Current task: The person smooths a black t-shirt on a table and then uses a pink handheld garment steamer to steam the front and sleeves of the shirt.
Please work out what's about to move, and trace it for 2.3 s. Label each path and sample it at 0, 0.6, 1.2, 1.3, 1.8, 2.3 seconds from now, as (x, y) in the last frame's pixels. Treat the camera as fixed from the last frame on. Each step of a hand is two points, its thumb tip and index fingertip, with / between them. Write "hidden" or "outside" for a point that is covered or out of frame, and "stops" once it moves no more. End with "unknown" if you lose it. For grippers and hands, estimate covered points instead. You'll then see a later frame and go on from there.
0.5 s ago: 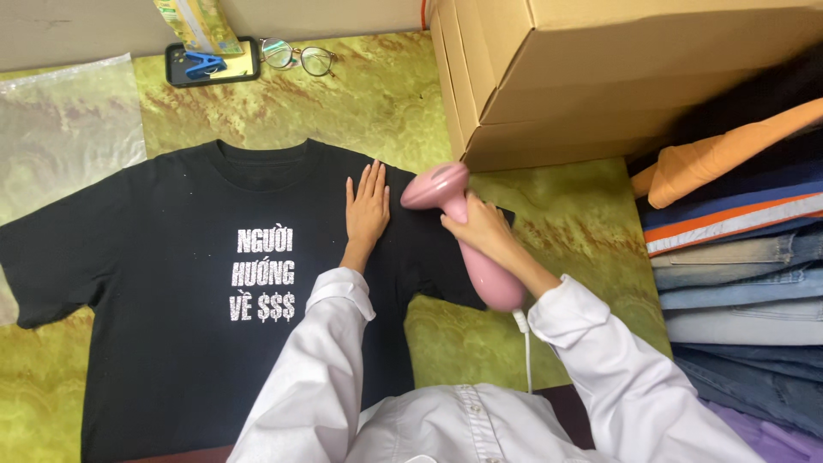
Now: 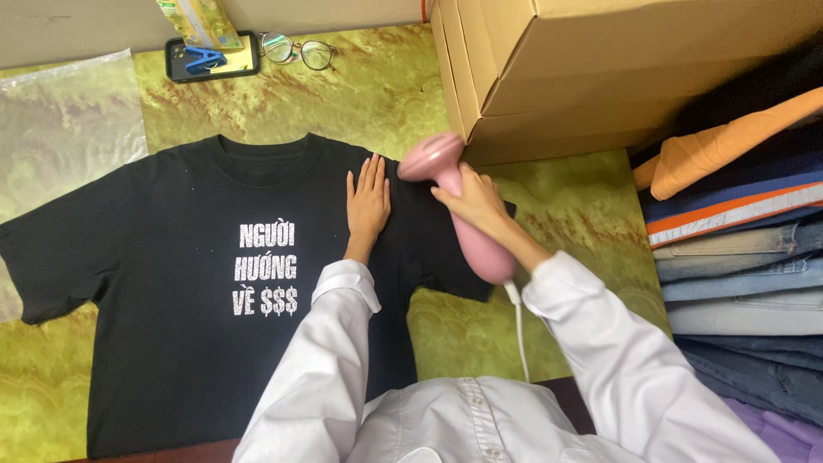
pink handheld garment steamer: (460, 206) (512, 247) (484, 251) (498, 257) (526, 284) (513, 288)
left hand: (386, 181)/(384, 159) (400, 190)/(400, 167) (412, 211)/(411, 190) (416, 213)/(412, 189) (412, 227)/(408, 207) (413, 232)/(413, 212)
right hand: (435, 189)/(456, 176) (487, 247)/(500, 224) (462, 270)/(470, 232) (482, 279)/(486, 242) (505, 306)/(521, 277) (493, 308)/(506, 274)

